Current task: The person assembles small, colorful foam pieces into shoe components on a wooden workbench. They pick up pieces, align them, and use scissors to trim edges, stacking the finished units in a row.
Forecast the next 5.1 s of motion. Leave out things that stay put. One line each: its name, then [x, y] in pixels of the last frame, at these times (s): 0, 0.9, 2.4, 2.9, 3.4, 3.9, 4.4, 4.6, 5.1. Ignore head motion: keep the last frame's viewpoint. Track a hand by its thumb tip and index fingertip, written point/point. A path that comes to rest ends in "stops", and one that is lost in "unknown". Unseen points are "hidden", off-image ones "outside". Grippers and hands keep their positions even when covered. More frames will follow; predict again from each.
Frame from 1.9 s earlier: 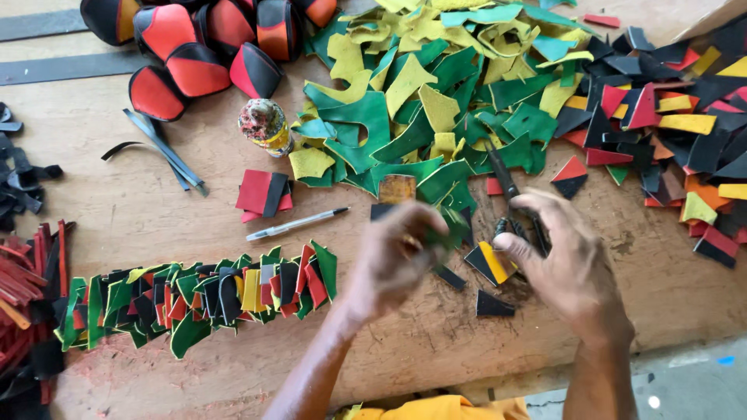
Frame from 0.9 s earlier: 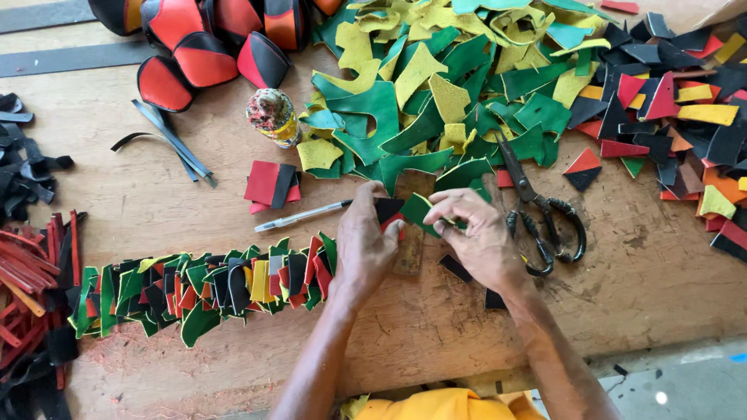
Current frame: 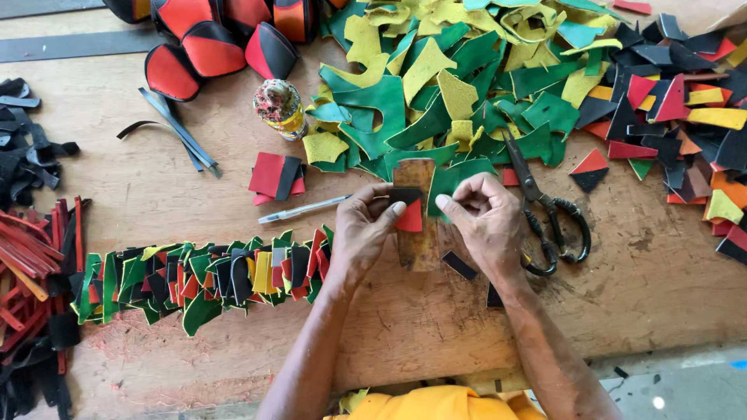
green rectangular foam piece: [445, 192] [428, 213] [428, 198] [432, 202] [432, 205] [438, 213] stops
black and red square foam piece: [406, 210] [401, 211] [391, 200] stops
left hand: [402, 204]/[400, 186] [413, 214]/[399, 189] [414, 203]/[397, 181] [428, 225]/[431, 199] [431, 231]/[425, 194] [429, 225]/[427, 201] [426, 220]/[425, 208] [426, 215]/[423, 208] [427, 217]/[422, 213]
right hand: [439, 199]/[457, 197] [426, 215]/[439, 192] [440, 216]/[445, 186] [438, 225]/[442, 193] [437, 224]/[442, 188] [435, 225]/[441, 200] [434, 219]/[441, 209] [432, 214]/[437, 209] [435, 207]/[440, 214]

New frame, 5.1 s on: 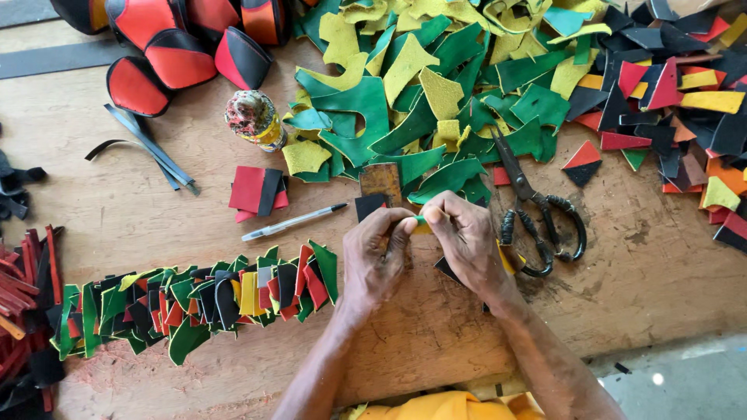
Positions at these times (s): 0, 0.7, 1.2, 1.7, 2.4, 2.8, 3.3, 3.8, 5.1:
left hand: [413, 222]/[409, 218] [416, 227]/[411, 213] [418, 216]/[411, 216] [417, 216]/[398, 240] [414, 215]/[405, 230] [390, 207]/[402, 189] [408, 225]/[404, 192] [407, 224]/[405, 206] [403, 222]/[398, 195]
right hand: [422, 210]/[428, 217] [421, 226]/[424, 209] [423, 212]/[426, 207] [425, 209]/[432, 214] [422, 212]/[421, 208] [450, 197]/[423, 182] [419, 225]/[430, 180] [415, 226]/[420, 202] [419, 233]/[424, 193]

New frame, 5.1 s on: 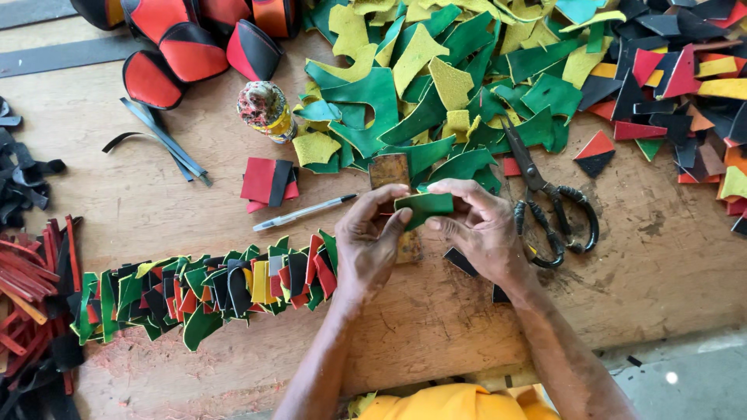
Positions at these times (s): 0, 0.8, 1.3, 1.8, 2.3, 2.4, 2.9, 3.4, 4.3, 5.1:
left hand: [411, 213]/[406, 186] [428, 229]/[419, 196] [422, 216]/[417, 205] [428, 216]/[418, 229] [429, 218]/[420, 220] [430, 220]/[416, 230] [421, 226]/[416, 216] [426, 217]/[420, 202] [386, 201]/[406, 197] [414, 219]/[411, 202]
right hand: [427, 224]/[433, 184] [429, 222]/[429, 194] [427, 213]/[427, 204] [432, 204]/[439, 212] [429, 206]/[435, 209] [431, 207]/[437, 213] [431, 215]/[431, 205] [429, 223]/[433, 198] [478, 192]/[430, 180] [424, 216]/[429, 198]

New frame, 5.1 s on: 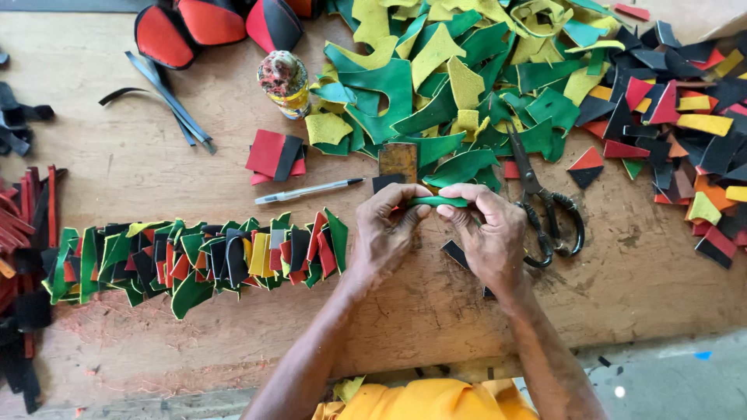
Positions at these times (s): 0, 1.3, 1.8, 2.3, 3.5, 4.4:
green rectangular foam piece: [435, 202] [382, 236] [355, 249] [349, 249] stops
left hand: [429, 208]/[428, 192] [379, 229]/[373, 217] [357, 249]/[347, 231] [345, 242]/[344, 215] [472, 257]/[489, 226] [528, 198]/[552, 163]
right hand: [440, 206]/[447, 189] [396, 240]/[397, 201] [374, 282]/[368, 251] [364, 278]/[353, 245] [538, 252]/[559, 224] [566, 207]/[581, 184]

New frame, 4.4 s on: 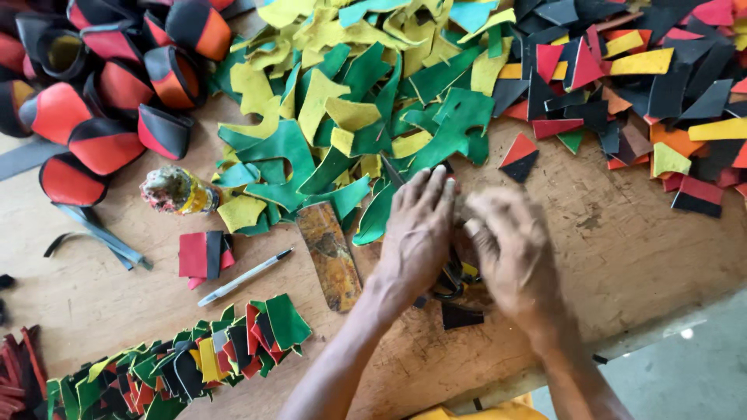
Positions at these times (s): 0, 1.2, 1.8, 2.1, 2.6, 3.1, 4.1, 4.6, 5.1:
black-handled scissors: [449, 251] [449, 251] [449, 251] [422, 245] [440, 178] [450, 177] stops
red and black pointed foam piece: [519, 157] [439, 252] [407, 273] [376, 267] [379, 266] [408, 247] [434, 291] stops
small black foam strip: [411, 300] [411, 300] [411, 300] [411, 300] [411, 300] [411, 300] [416, 307] [422, 309] [453, 316]
black tapered foam piece: [461, 315] [461, 315] [461, 315] [461, 315] [461, 315] [461, 315] [457, 323] [453, 339] [475, 323]
small red and black foam piece: hidden hidden [431, 269] [414, 274] [388, 281] [407, 291] [444, 311] stops
left hand: [439, 219]/[449, 177] [423, 258]/[425, 254] [408, 303]/[403, 261] [380, 284]/[383, 274] [389, 281]/[373, 252] [410, 273]/[388, 240] [409, 321]/[410, 303] [411, 319]/[415, 307] [426, 299]/[420, 286]
right hand: [470, 225]/[477, 196] [459, 270]/[460, 250] [439, 294]/[433, 277] [436, 289]/[449, 255] [465, 206]/[469, 184] [428, 243]/[435, 212] [470, 332]/[460, 309] [461, 347]/[451, 313] [460, 343]/[466, 321]

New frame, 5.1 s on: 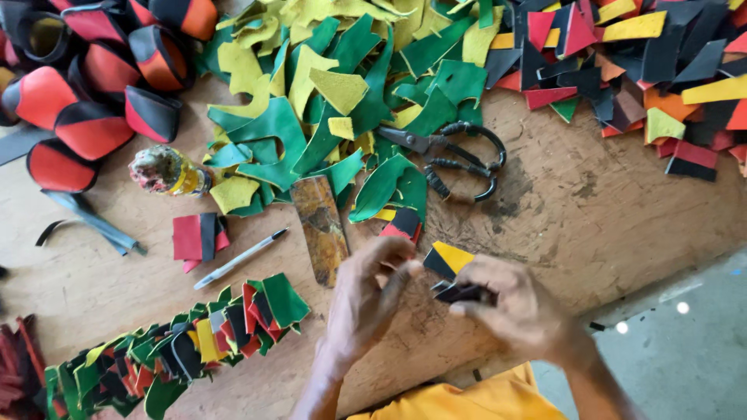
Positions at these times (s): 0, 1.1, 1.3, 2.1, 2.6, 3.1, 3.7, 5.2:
black-handled scissors: [439, 149] [439, 149] [439, 149] [439, 149] [439, 149] [439, 149] [442, 153] [414, 257]
black and yellow foam piece: [447, 260] [467, 246] [430, 237] [364, 260] [346, 258] [339, 251] [325, 249] [309, 214]
rusty rectangular metal plate: [321, 231] [321, 225] [327, 228] [368, 256] [360, 253] [343, 254] [343, 263] [343, 263]
left hand: [416, 268]/[409, 256] [354, 234]/[315, 203] [343, 242]/[286, 202] [338, 244]/[354, 231] [346, 253]/[350, 229] [338, 246]/[337, 219] [326, 246]/[313, 231] [328, 212]/[319, 191]
right hand: [451, 310]/[456, 289] [478, 237]/[481, 231] [447, 233]/[447, 222] [386, 250]/[382, 236] [370, 216]/[373, 207] [355, 225]/[351, 205] [439, 193]/[442, 152] [381, 321]/[391, 299]

